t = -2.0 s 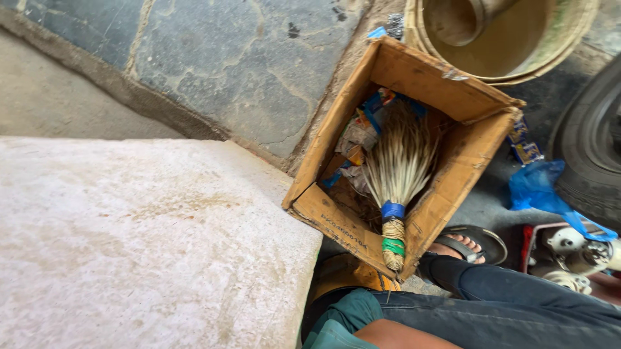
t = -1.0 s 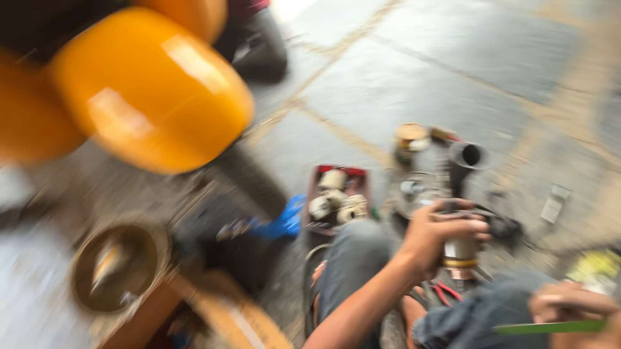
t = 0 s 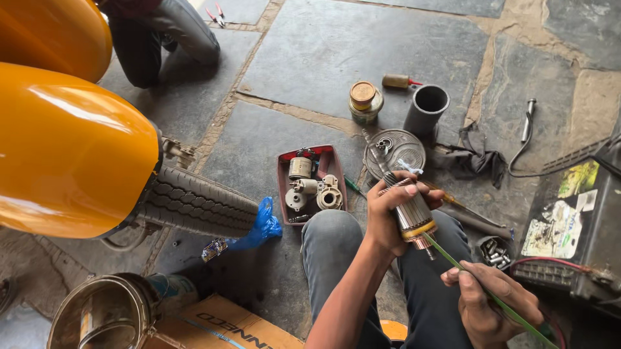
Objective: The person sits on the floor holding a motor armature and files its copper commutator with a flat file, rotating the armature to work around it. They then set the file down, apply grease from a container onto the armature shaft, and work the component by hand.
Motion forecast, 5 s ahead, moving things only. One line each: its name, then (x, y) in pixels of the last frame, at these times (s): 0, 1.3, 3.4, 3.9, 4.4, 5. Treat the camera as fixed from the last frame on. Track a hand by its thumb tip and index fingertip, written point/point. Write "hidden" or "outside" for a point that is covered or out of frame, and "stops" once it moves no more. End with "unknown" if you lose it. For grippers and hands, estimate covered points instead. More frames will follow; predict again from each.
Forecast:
motor armature: (411, 210) (411, 214) hidden hidden (441, 189) (417, 214)
green hacksaw blade: (490, 293) (455, 318) hidden hidden hidden (516, 327)
left hand: (407, 190)/(411, 177) (409, 175)/(415, 183) unknown
right hand: (474, 270)/(472, 265) (445, 294)/(447, 292) unknown

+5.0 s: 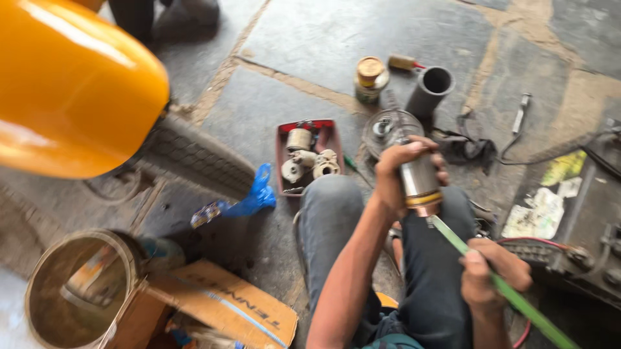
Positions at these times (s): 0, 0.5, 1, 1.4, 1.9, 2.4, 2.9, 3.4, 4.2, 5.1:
motor armature: (418, 179) (414, 180) (413, 180) (412, 181) (413, 181) (412, 179) (407, 181) (391, 217) (331, 187) (334, 241)
green hacksaw blade: (500, 283) (498, 278) (489, 285) (478, 281) (481, 282) (475, 283) (516, 296) (444, 234) (405, 202) (409, 186)
round whitish tin lid: (374, 80) (374, 80) (374, 80) (374, 80) (374, 80) (374, 80) (374, 80) (374, 80) (374, 80) (362, 85)
left hand: (414, 146)/(432, 144) (407, 150)/(427, 148) (405, 149)/(426, 148) (404, 150)/(425, 148) (404, 149)/(425, 148) (402, 149)/(423, 148) (392, 152)/(414, 150) (371, 185)/(380, 162) (350, 180)/(334, 167) (345, 229)/(330, 221)
right hand: (478, 248)/(472, 249) (472, 253)/(466, 258) (460, 251)/(457, 257) (451, 248)/(453, 255) (456, 251)/(458, 256) (452, 249)/(455, 253) (493, 273)/(478, 269) (488, 160)/(472, 154) (426, 218)/(417, 209) (354, 93)/(362, 89)

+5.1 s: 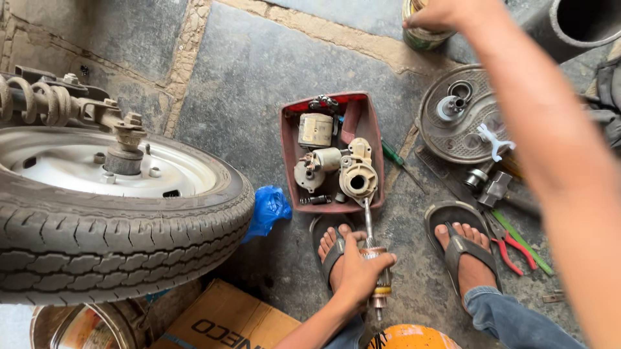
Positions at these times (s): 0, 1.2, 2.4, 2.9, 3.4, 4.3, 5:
motor armature: (376, 271) (369, 248) (378, 248) (400, 230) (344, 253) (352, 249) (348, 248)
tin of yellow grease: (426, 29) (404, 83) (404, 89) stops
round whitish tin lid: (425, 15) (403, 66) (468, 35) stops
round perforated metal plate: (468, 114) (468, 114) (468, 114) (468, 114) (468, 114) (487, 104) (499, 102)
left hand: (392, 259)/(369, 236) (381, 236)/(363, 221) (398, 245)/(346, 201) (384, 285)/(360, 198) (331, 241)/(331, 221) (345, 233)/(342, 218) (340, 234)/(336, 218)
right hand: (408, 24)/(421, 11) (410, 90)/(408, 82) (411, 208)/(364, 185) (425, 268)/(413, 216) (410, 255)/(415, 235) (471, 154)/(443, 141) (416, 114)/(412, 121)

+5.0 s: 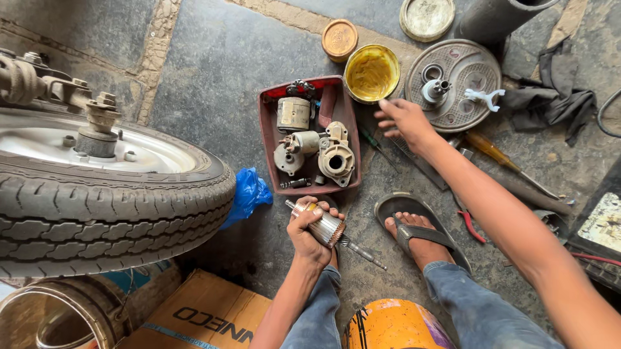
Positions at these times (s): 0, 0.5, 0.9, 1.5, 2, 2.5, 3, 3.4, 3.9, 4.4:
motor armature: (326, 227) (326, 226) (327, 227) (329, 230) (329, 230) (332, 229) (333, 230) (328, 225) (242, 230) (346, 336)
tin of yellow grease: (372, 74) (380, 89) (384, 110) stops
left hand: (318, 214)/(313, 200) (319, 213)/(315, 199) (319, 215)/(315, 200) (322, 216)/(317, 202) (322, 216)/(317, 201) (324, 215)/(318, 201) (326, 216)/(321, 201) (322, 213)/(316, 199) (217, 209)/(164, 146) (328, 330)/(297, 254)
right hand: (384, 101)/(381, 108) (392, 112)/(390, 118) (405, 147)/(410, 134) (416, 137)/(412, 115) (403, 147)/(411, 126) (397, 125)/(385, 113) (392, 119)/(379, 119) (407, 135)/(392, 113) outside outside

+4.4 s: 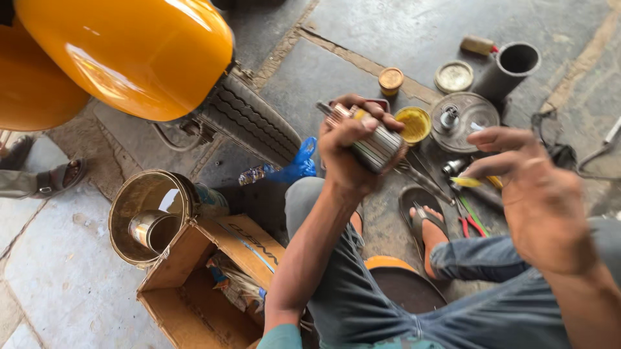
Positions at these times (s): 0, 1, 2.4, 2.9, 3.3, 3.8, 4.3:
motor armature: (374, 143) (389, 151) (384, 152) (379, 146) (398, 136) stops
left hand: (369, 126)/(364, 98) (381, 141)/(374, 111) (367, 139)/(372, 113) (368, 121)/(359, 105) (382, 127)/(360, 104) (392, 109)/(381, 101) (371, 100)/(378, 106)
right hand: (534, 167)/(482, 159) (446, 195)/(422, 170) (473, 199)/(421, 171) (441, 190)/(411, 160) (472, 172)/(427, 150) (458, 189)/(423, 160) (446, 200)/(423, 158)

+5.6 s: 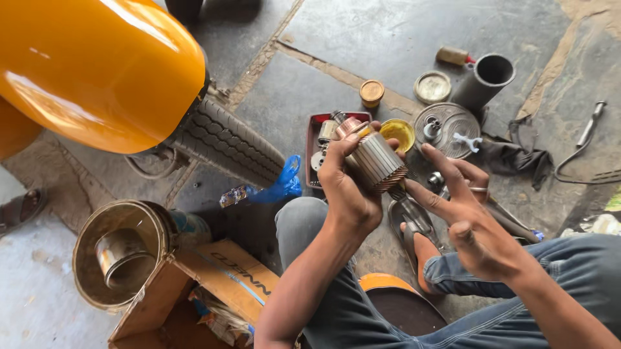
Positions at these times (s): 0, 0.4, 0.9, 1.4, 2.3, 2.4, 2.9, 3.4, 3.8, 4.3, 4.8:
motor armature: (374, 158) (385, 158) (379, 163) (384, 170) (381, 165) (385, 167) (382, 167) (382, 168) (370, 170) (380, 181) (380, 179)
left hand: (350, 132)/(370, 119) (369, 127)/(366, 119) (367, 126)/(359, 126) (381, 136)/(366, 128) (369, 138)/(358, 131) (378, 138)/(359, 130) (372, 135)/(344, 129) (370, 138)/(350, 128) (357, 147)/(351, 133) (362, 169)/(349, 141) (363, 169)/(347, 138)
right hand: (457, 230)/(405, 179) (438, 243)/(413, 179) (433, 262)/(414, 195) (441, 260)/(414, 202) (458, 245)/(417, 192) (443, 250)/(416, 188) (416, 273)/(416, 202) (390, 253)/(411, 189) (435, 255)/(433, 194) (464, 234)/(420, 192) (417, 244)/(427, 200)

